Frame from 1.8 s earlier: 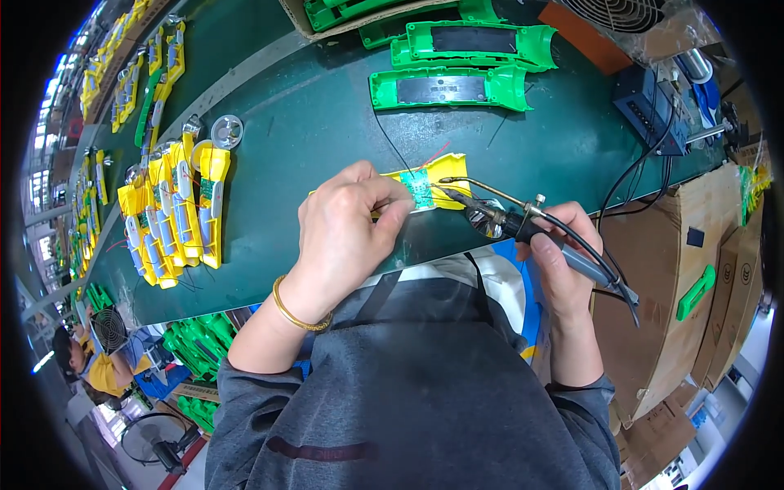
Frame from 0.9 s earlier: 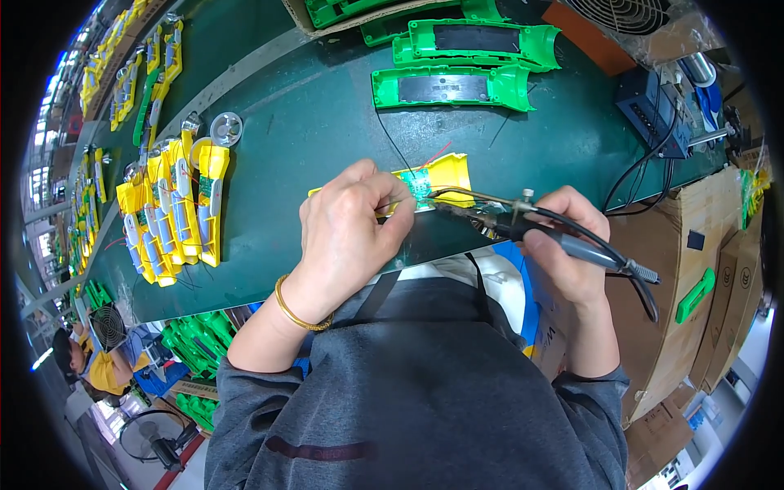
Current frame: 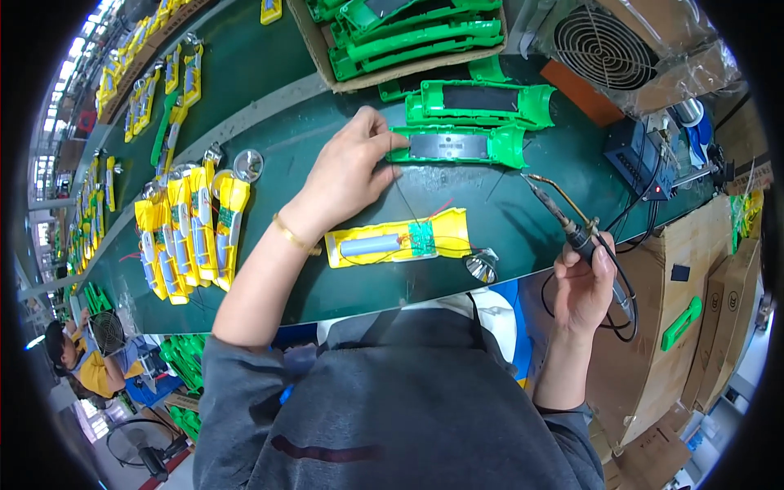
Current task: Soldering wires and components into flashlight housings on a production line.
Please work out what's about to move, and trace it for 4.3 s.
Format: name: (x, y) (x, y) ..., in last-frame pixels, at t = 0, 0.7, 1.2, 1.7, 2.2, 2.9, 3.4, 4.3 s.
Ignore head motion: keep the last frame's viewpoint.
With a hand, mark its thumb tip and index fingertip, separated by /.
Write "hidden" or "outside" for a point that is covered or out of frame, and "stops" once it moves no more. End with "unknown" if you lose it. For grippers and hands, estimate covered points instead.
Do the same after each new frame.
soldering iron with solder feed tube: (581, 241) (521, 178) (494, 214) (478, 234) (463, 234) (463, 232) (498, 224) (506, 212)
green flashlight cover with solar panel: (456, 147) (420, 196) (412, 223) (411, 223) (411, 223) (411, 223) (411, 223) (430, 220)
left hand: (395, 166)/(395, 149) (389, 206)/(395, 196) (354, 237)/(356, 232) (357, 234)/(352, 235) (358, 229)/(353, 236) (359, 226)/(355, 235) (362, 231)/(356, 231) (416, 248)/(418, 234)
right hand: (603, 250)/(591, 238) (543, 182)/(532, 174) (511, 211)/(505, 210) (471, 238)/(477, 228) (455, 238)/(461, 227) (457, 234)/(462, 225) (500, 225)/(503, 217) (527, 214)/(513, 206)

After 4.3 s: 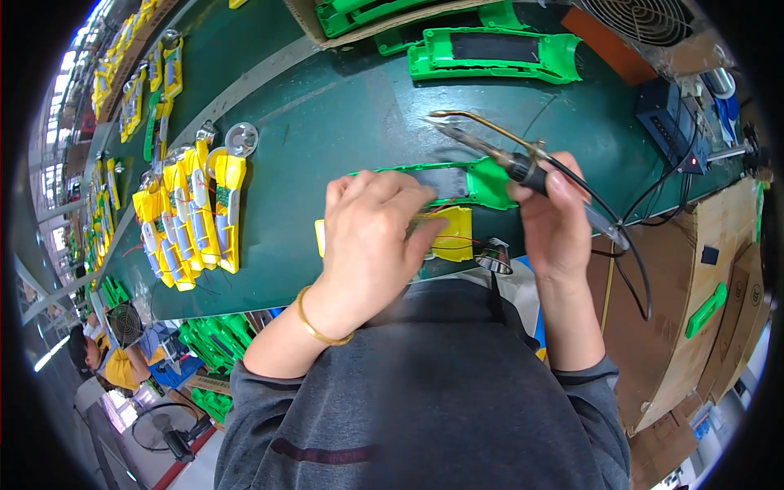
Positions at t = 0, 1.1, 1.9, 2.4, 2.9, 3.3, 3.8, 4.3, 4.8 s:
soldering iron with solder feed tube: (529, 174) (569, 180) (564, 192) (557, 193) (556, 193) (576, 195) (554, 196) (594, 192) (569, 176)
green flashlight cover with solar panel: (441, 184) (439, 182) (455, 182) (455, 182) (455, 182) (455, 182) (455, 182) (455, 182) (462, 185)
left hand: (426, 217)/(427, 200) (431, 202)/(433, 191) (434, 192)/(429, 192) stops
right hand: (554, 177)/(537, 167) (598, 190)/(582, 177) (572, 193)/(569, 180) (561, 193)/(559, 181) (553, 197)/(557, 185) (589, 192)/(583, 183) (553, 200)/(556, 186) (602, 198)/(596, 184) (594, 179)/(575, 168)

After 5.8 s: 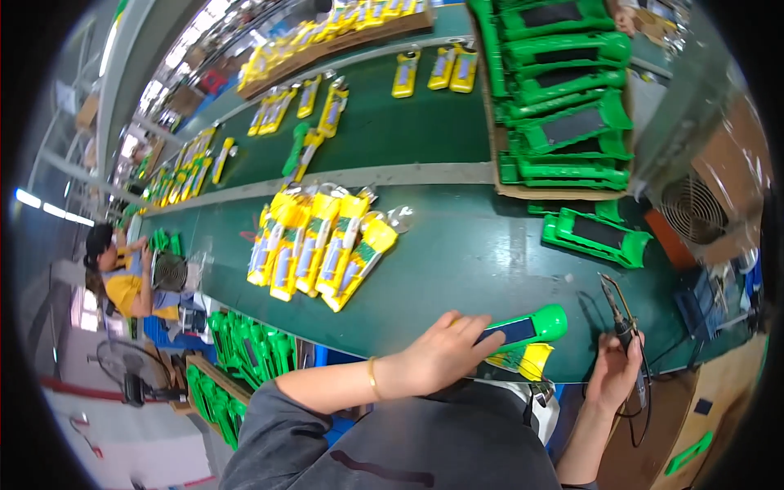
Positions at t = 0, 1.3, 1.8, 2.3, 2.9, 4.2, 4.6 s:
soldering iron with solder feed tube: (626, 336) (644, 306) (640, 301) (642, 314) (621, 335) (567, 303) (584, 318)
yellow flashlight housing with battery and circuit board: (514, 359) (368, 134) stops
green flashlight cover with solar panel: (514, 331) (358, 123) stops
yellow flashlight housing with battery and circuit board: (332, 109) (332, 109) (332, 109) (311, 81) (504, 307) (492, 312) (492, 312)
yellow flashlight housing with green cover attached: (301, 151) (297, 156) (287, 130) (275, 144) stops
bunch of yellow flashlight housings: (318, 245) (318, 245) (318, 245) (318, 245) (318, 245) (276, 246) (272, 250)
left hand: (475, 365)/(493, 337) (306, 166)/(282, 144) (295, 123)/(282, 110) (300, 106)/(295, 94) (469, 323)/(486, 291) (326, 273)/(304, 234) (332, 286)/(309, 251)
right hand: (637, 341)/(632, 331) (658, 317)/(647, 311) (651, 307)/(643, 296) (654, 329)/(652, 309) (636, 346)/(631, 328) (584, 305)/(575, 301) (605, 333)/(599, 316)

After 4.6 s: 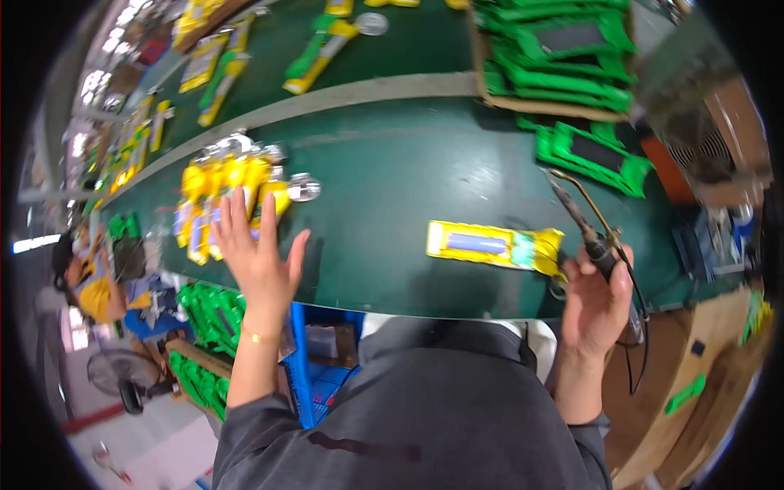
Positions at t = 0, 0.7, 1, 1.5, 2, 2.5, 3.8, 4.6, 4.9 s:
soldering iron with solder feed tube: (600, 254) (559, 230) (562, 231) (584, 306) (564, 311) (583, 314) (588, 307) (585, 304) (583, 300)
yellow flashlight housing with battery and circuit board: (494, 246) (511, 246) (513, 246) (531, 244) stops
left hand: (302, 232)/(271, 192) (511, 255)/(520, 248) (504, 255)/(512, 251) (501, 252)/(507, 246) (503, 252)/(505, 247) (503, 253)/(501, 248) (510, 256)/(514, 254) stops
right hand: (624, 271)/(616, 252) (580, 233)/(566, 231) (585, 236)/(572, 232) (590, 311)/(591, 305) (563, 318)/(572, 311) (581, 320)/(588, 311) (593, 312)/(596, 304) (586, 310)/(594, 301) (583, 309)/(592, 299)

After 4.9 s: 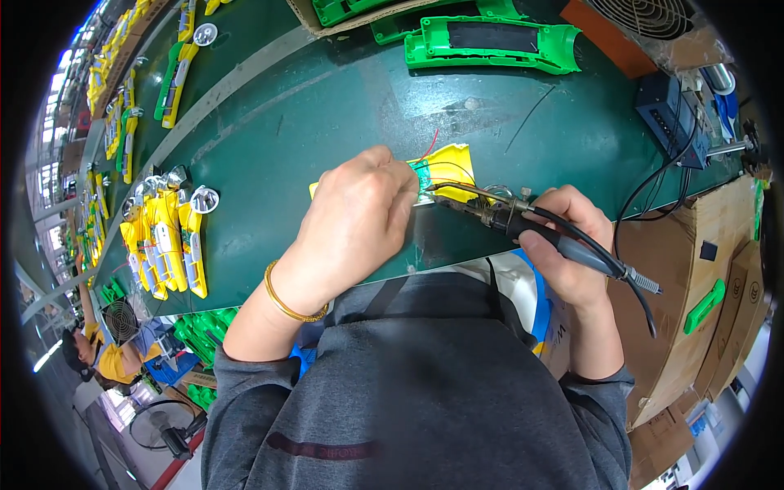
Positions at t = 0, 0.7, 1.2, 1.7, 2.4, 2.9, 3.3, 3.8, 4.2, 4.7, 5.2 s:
soldering iron with solder feed tube: (524, 228) (525, 224) (568, 216) (624, 214) (629, 218) (553, 115) (589, 131) (668, 201) (614, 181) (515, 91) (516, 154)
yellow flashlight housing with battery and circuit board: (416, 178) (416, 178) (416, 178) (416, 178) (416, 178) (388, 188) (384, 222) stops
green flashlight cover with solar panel: (496, 37) (496, 37) (496, 37) (503, 37) (406, 93) (364, 129) (364, 129) (364, 129) (364, 129) (364, 129) (397, 171)
left hand: (402, 194)/(405, 190) (402, 193)/(400, 191) (402, 190)/(400, 188) (452, 78)/(453, 57) (347, 110)/(348, 102) (338, 201)/(330, 179) (408, 155)/(421, 140) (424, 117)/(438, 103) (449, 174)/(455, 165) (388, 165)/(386, 152) (349, 193)/(349, 193)
right hand: (527, 240)/(538, 224) (520, 232)/(537, 219) (585, 224)/(582, 208) (643, 227)/(628, 214) (646, 228)/(635, 203) (580, 122)/(561, 109) (607, 138)/(599, 132) (685, 230)/(673, 206) (637, 201)/(621, 179) (540, 92)/(528, 90) (540, 151)/(526, 150)

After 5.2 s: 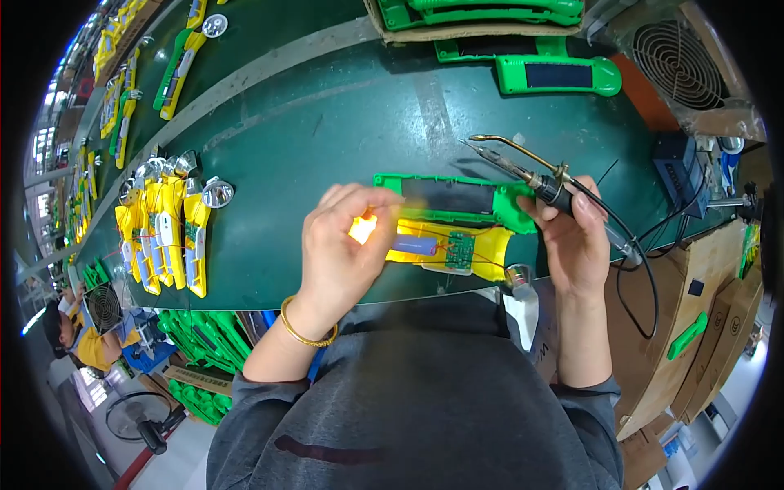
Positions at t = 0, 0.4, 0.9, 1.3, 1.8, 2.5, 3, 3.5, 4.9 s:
soldering iron with solder feed tube: (556, 196) (521, 216) (507, 221) (502, 220) (507, 218) (532, 212) (504, 220) (509, 216) (557, 210)
left hand: (391, 210)/(391, 210) (385, 199)/(384, 195) stops
right hand: (580, 198)/(564, 193) (529, 220)/(529, 207) (499, 224)/(509, 213) (492, 225)/(501, 213) (493, 221)/(506, 213) (535, 213)/(536, 205) (491, 223)/(504, 216) (497, 216)/(509, 211) (578, 217)/(567, 202)

